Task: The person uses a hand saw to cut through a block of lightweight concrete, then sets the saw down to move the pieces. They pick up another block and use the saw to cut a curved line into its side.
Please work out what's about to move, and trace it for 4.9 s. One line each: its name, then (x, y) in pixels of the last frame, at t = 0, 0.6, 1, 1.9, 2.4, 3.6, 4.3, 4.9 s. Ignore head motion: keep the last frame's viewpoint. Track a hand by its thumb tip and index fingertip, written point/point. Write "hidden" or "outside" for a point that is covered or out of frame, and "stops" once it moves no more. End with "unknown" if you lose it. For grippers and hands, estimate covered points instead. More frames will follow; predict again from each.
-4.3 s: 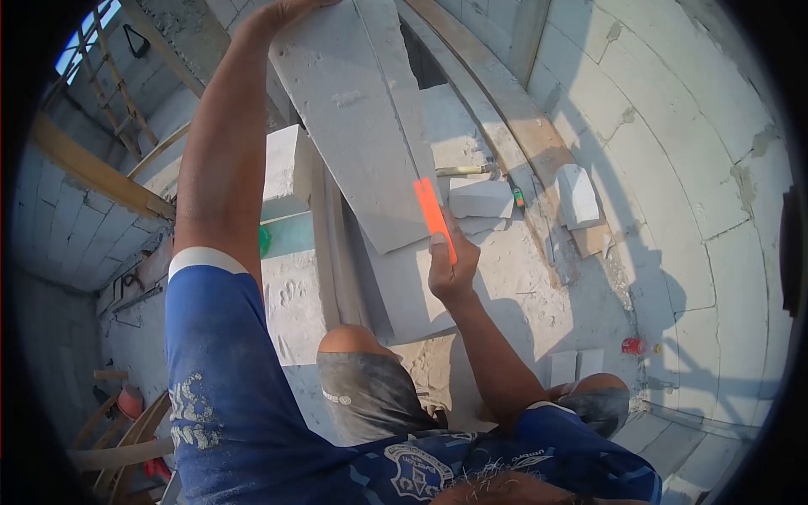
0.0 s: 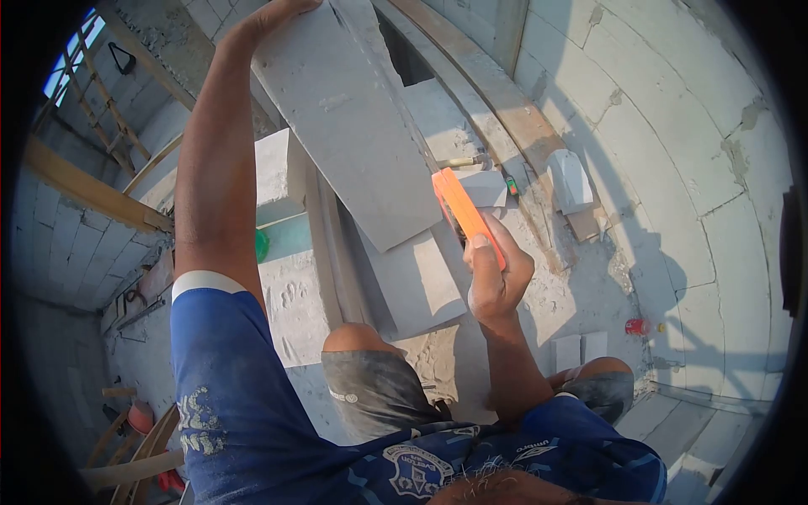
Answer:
hand saw with orange handle: (448, 196) (511, 171) (532, 208) (570, 306) stops
large white concrete block: hidden (348, 129) (374, 136) (381, 136) (385, 136) (381, 137) (375, 136) (374, 122)
green and black tape measure: (511, 186) (511, 186) (511, 186) (511, 186) (512, 176) (584, 185) stops
small white concrete offcut: (485, 189) (485, 189) (485, 189) (485, 189) (485, 189) (471, 186) (503, 185) (535, 187)
right hand: (477, 238)/(472, 213) (536, 185)/(525, 194) (573, 226)/(579, 238) (544, 215)/(541, 199) (515, 180)/(517, 170) (479, 196)/(474, 171) (504, 198)/(514, 171) (430, 94)/(408, 77)

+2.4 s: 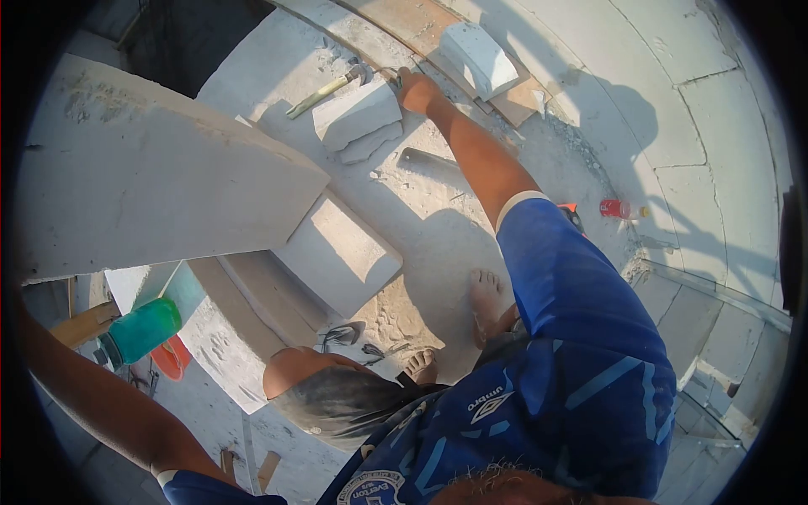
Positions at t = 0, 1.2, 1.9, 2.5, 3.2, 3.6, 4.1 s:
large white concrete block: (158, 177) (156, 181) (144, 192) (103, 220) (150, 260) (231, 274) (240, 240)
green and black tape measure: (395, 81) (500, 59) stops
small white concrete offcut: (356, 114) (345, 117) (385, 98) (431, 83) stops
right hand: (401, 84)/(401, 69) (362, 124)/(346, 95) (392, 113)/(394, 75) (109, 140)/(132, 92) (184, 278)/(182, 111) (228, 219)/(254, 131) (217, 149)/(263, 113)

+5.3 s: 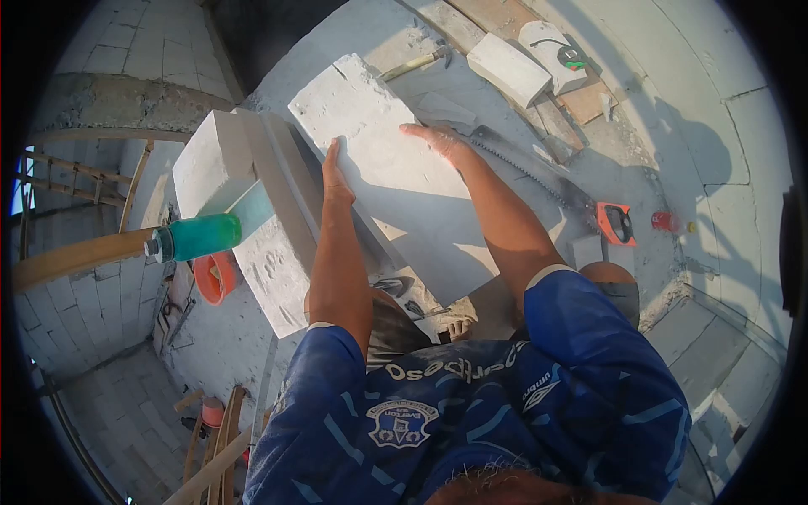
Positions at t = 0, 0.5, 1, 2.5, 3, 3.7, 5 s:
hand saw with orange handle: (555, 184) (555, 184) (555, 184) (557, 187) (551, 189) (559, 155) (362, 128)
large white concrete block: (394, 177) (396, 178) (401, 174) (385, 156) (383, 156) (386, 162) (361, 149)
left hand: (335, 135)/(347, 136) (349, 139)/(357, 142) (365, 152)/(351, 171) (339, 120)/(324, 147) (339, 129)/(327, 152) (356, 145)/(340, 167) (339, 144)/(327, 164)
right hand: (401, 126)/(407, 133) (398, 128)/(411, 134) (398, 124)/(416, 130) (621, 207)/(628, 212) (613, 219)/(620, 219) (633, 142)/(637, 146) (403, 181)/(408, 153)

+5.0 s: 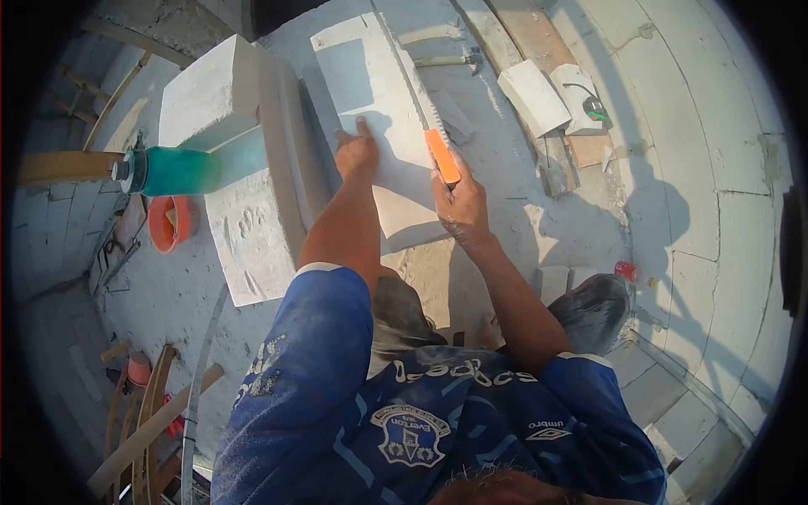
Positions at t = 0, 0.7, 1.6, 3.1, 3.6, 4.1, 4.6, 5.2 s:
hand saw with orange handle: (422, 107) (405, 109) (385, 101) (398, 117) (404, 127) (410, 149) (410, 166) (404, 156)
large white concrete block: (379, 126) (381, 129) (381, 131) (385, 125) (389, 128) (391, 130) (391, 137) (389, 137)
right hand: (435, 173)/(448, 148) (418, 167)/(436, 140) (409, 133)/(421, 112) (420, 169)/(431, 148) (431, 185)/(443, 165) (433, 201)/(445, 174) (438, 204)/(446, 181) (435, 191)/(445, 167)

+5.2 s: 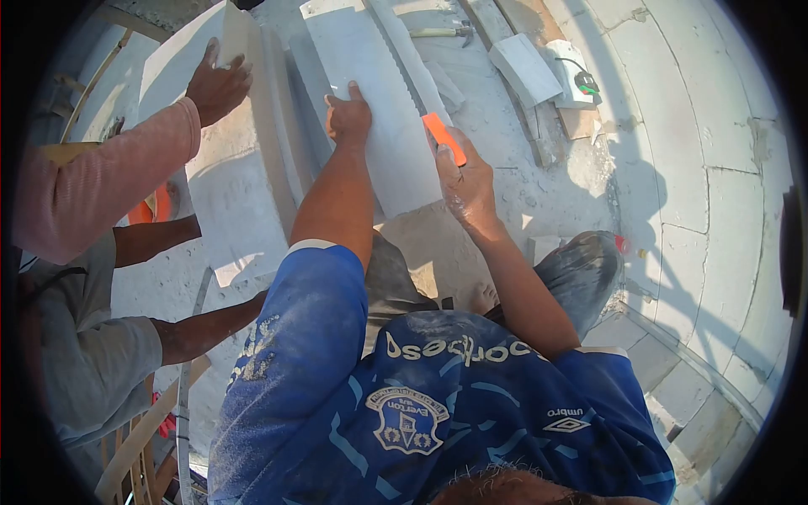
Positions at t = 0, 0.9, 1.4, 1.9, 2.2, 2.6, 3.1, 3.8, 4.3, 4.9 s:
hand saw with orange handle: (418, 104) (430, 113) (432, 123) (436, 146) (443, 156) (448, 165) (451, 181) (456, 200) (468, 219) (477, 235)
right hand: (441, 147)/(449, 125) (454, 162)/(457, 139) (453, 169)/(456, 145) (462, 200)/(466, 175) (468, 213)/(473, 185) (475, 226)/(480, 196) (483, 243)/(486, 214) (491, 279)/(494, 250) (505, 299)/(505, 271) (515, 322)/(517, 292)

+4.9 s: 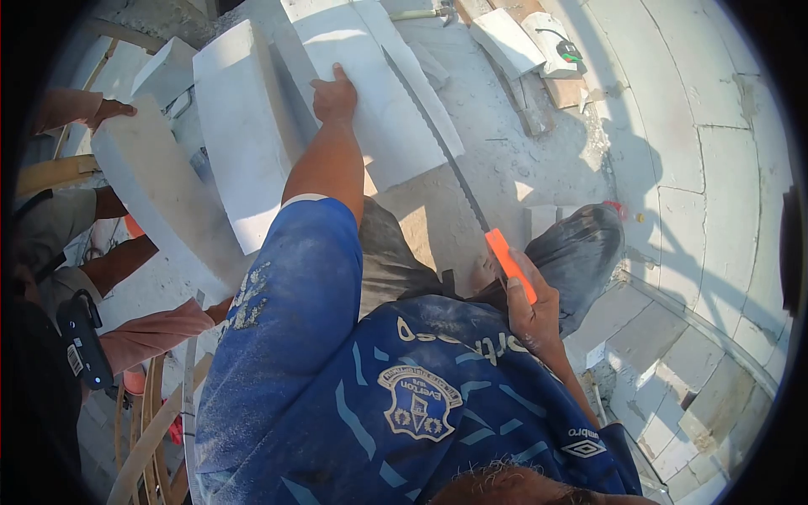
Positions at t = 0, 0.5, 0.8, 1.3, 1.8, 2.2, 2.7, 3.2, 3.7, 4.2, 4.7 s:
hand saw with orange handle: (467, 192) (510, 102) (515, 115) (523, 96) (505, 94) (502, 82) (443, 72) (400, 35) (398, 40) (386, 26) (382, 16)
large white concrete block: (379, 86) (373, 78) (379, 85) (380, 79) (377, 49) (374, 28) (363, 33) (356, 32) stops
left hand: (339, 60)/(319, 82) (339, 60)/(315, 79) (380, 87)/(342, 57) (425, 178)/(397, 129) (421, 144)/(394, 95) (412, 111)/(386, 65) (382, 71)/(352, 60) (375, 72)/(347, 65) stops
right hand: (513, 277)/(513, 247) (562, 209)/(546, 189) (546, 173)/(534, 163) (554, 161)/(541, 153) (533, 157)/(526, 150) (534, 149)/(526, 133) (486, 140)/(481, 126) (436, 80)/(434, 72) (431, 78)/(428, 72) (408, 63)/(410, 58) (405, 42)/(408, 41)

